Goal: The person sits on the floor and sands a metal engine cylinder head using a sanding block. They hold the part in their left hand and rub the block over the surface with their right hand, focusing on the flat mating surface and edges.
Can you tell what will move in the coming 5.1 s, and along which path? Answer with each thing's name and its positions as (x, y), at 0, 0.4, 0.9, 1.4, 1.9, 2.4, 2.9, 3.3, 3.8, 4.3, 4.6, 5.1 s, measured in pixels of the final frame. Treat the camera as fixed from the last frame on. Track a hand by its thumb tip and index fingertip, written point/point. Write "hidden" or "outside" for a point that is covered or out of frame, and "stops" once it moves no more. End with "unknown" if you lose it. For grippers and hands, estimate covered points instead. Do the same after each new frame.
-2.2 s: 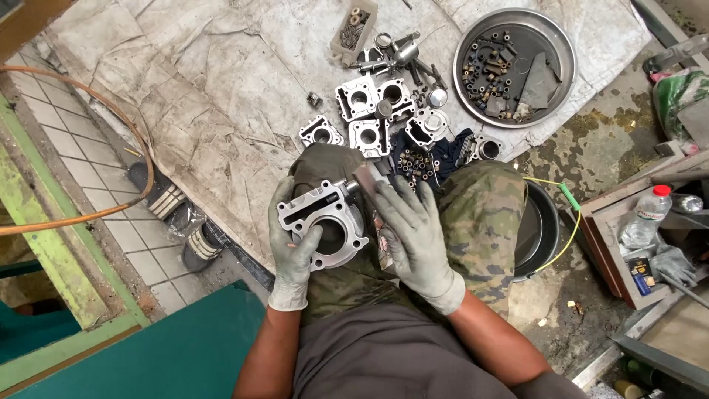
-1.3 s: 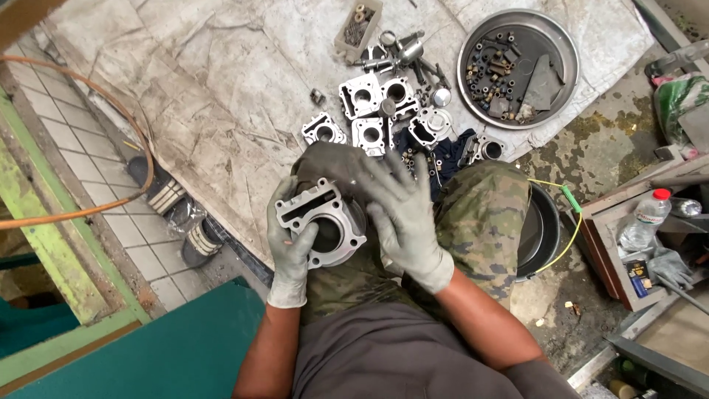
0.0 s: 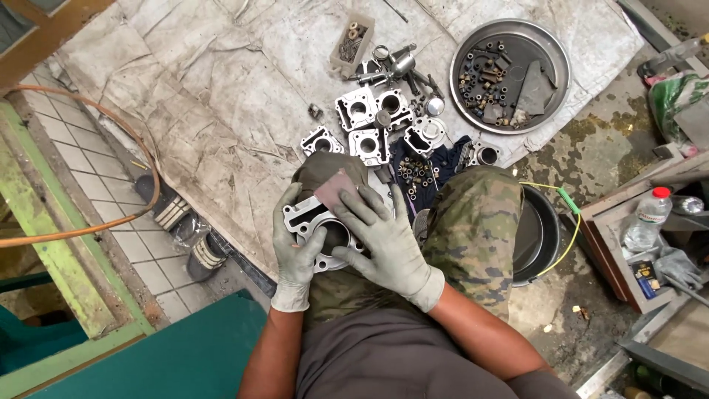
reddish sanding block: (340, 195) (349, 218) (346, 225) (351, 220) (345, 212) (323, 192) (345, 211) (350, 212) (346, 210) (351, 221) (347, 210) (352, 220)
right hand: (331, 256)/(334, 206) (343, 253)/(343, 224) (356, 240)/(350, 217) (355, 263)/(364, 211) (352, 232)/(338, 201) (317, 260)/(328, 195) (332, 278)/(343, 216) (336, 282)/(350, 220) (339, 282)/(351, 221) (359, 242)/(358, 215) (332, 270)/(347, 216) (347, 261)/(354, 224)

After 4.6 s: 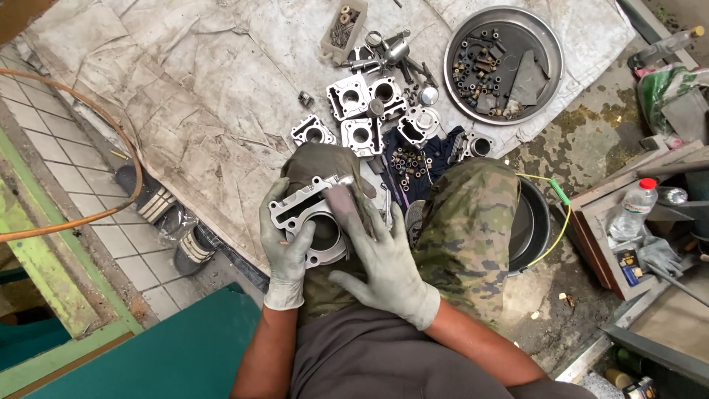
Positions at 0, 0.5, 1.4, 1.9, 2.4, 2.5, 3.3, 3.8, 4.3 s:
reddish sanding block: (342, 206) (347, 216) (338, 207) (341, 222) (331, 204) (334, 208) (343, 221) (335, 205) (350, 220)
right hand: (327, 268)/(343, 213) (342, 258)/(350, 220) (329, 259)/(333, 203) (355, 267)/(342, 232) (333, 261)/(330, 221) (342, 250)/(333, 225) (340, 268)/(337, 223) (325, 259)/(331, 206) (346, 276)/(344, 226)

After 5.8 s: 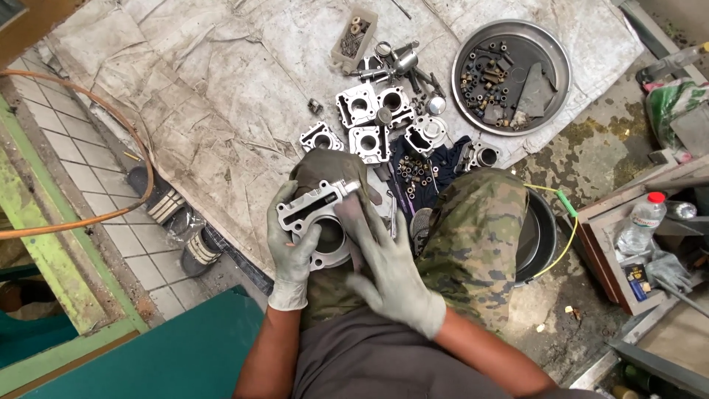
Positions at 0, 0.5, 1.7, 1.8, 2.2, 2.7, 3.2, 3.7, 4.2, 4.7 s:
reddish sanding block: (352, 218) (350, 214) (350, 219) (352, 218) (340, 176) (321, 185) (343, 197) (365, 202) (339, 187) (334, 178)
right hand: (344, 277)/(353, 217) (351, 251)/(347, 214) (356, 261)/(346, 229) (357, 256)/(343, 226) (354, 205)/(344, 171) (323, 248)/(326, 185) (324, 251)/(326, 188) (380, 206)/(366, 186) (340, 205)/(345, 174) (335, 196)/(340, 179)

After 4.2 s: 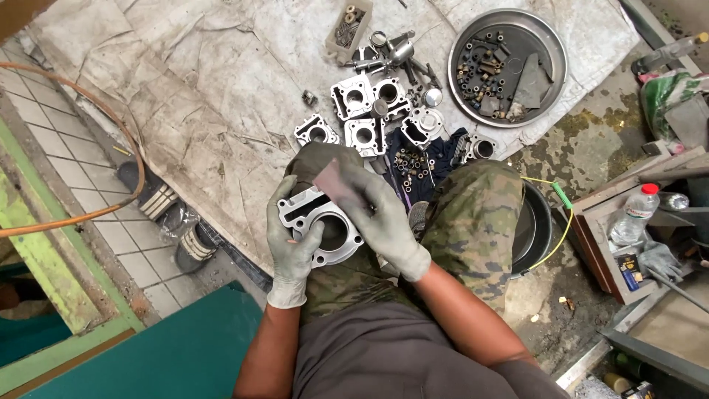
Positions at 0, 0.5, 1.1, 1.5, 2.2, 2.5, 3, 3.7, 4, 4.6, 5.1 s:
reddish sanding block: (338, 185) (332, 176) (334, 168) (339, 163) (341, 183) (345, 189) (349, 194) (341, 182) (360, 211) (362, 211) (355, 201)
right hand: (339, 203)/(343, 173) (333, 194)/(338, 178) (329, 177)/(363, 138) (334, 176)/(367, 136) (335, 203)/(377, 148) (341, 212)/(372, 156) (343, 213)/(372, 163) (334, 202)/(377, 149) (350, 230)/(385, 180) (349, 223)/(372, 176) (345, 215)/(378, 166)

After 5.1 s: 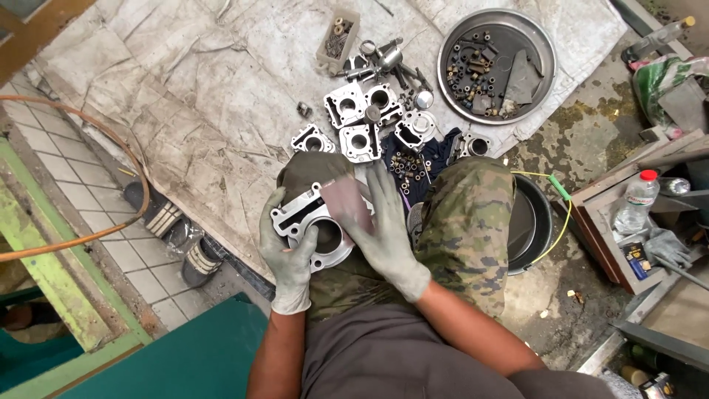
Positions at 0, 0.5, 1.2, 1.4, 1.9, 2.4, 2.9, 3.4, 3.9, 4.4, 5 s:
reddish sanding block: (347, 205) (349, 209) (362, 216) (355, 220) (358, 223) (354, 219) (352, 209) (328, 185) (314, 170) (317, 168) (329, 185)
right hand: (338, 219)/(368, 169) (342, 224)/(375, 177) (363, 226)/(368, 207) (350, 231)/(360, 211) (351, 235)/(376, 191) (345, 232)/(373, 185) (341, 218)/(371, 171) (331, 201)/(356, 155) (317, 185)/(328, 175) (318, 180)/(328, 188) (320, 203)/(335, 194)

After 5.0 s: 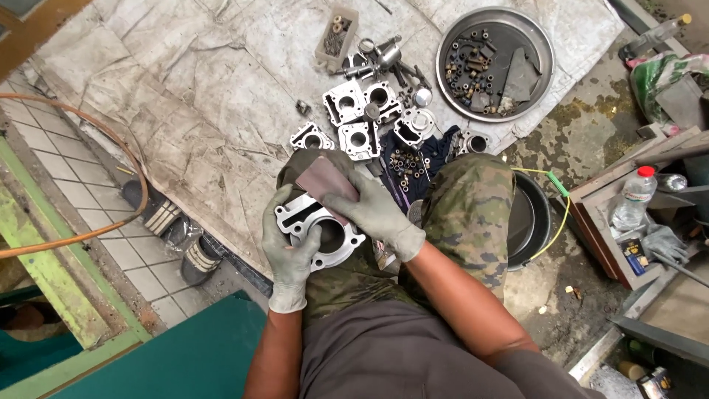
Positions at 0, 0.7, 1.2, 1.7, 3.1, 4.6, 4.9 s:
reddish sanding block: (327, 184) (342, 193) (332, 182) (326, 181) (332, 182) (348, 205) (334, 182)
right hand: (317, 202)/(333, 193) (336, 209)/(366, 159) (325, 198)/(361, 147) (319, 198)/(354, 142) (324, 200)/(357, 149) (344, 222)/(369, 179) (331, 205)/(359, 160)

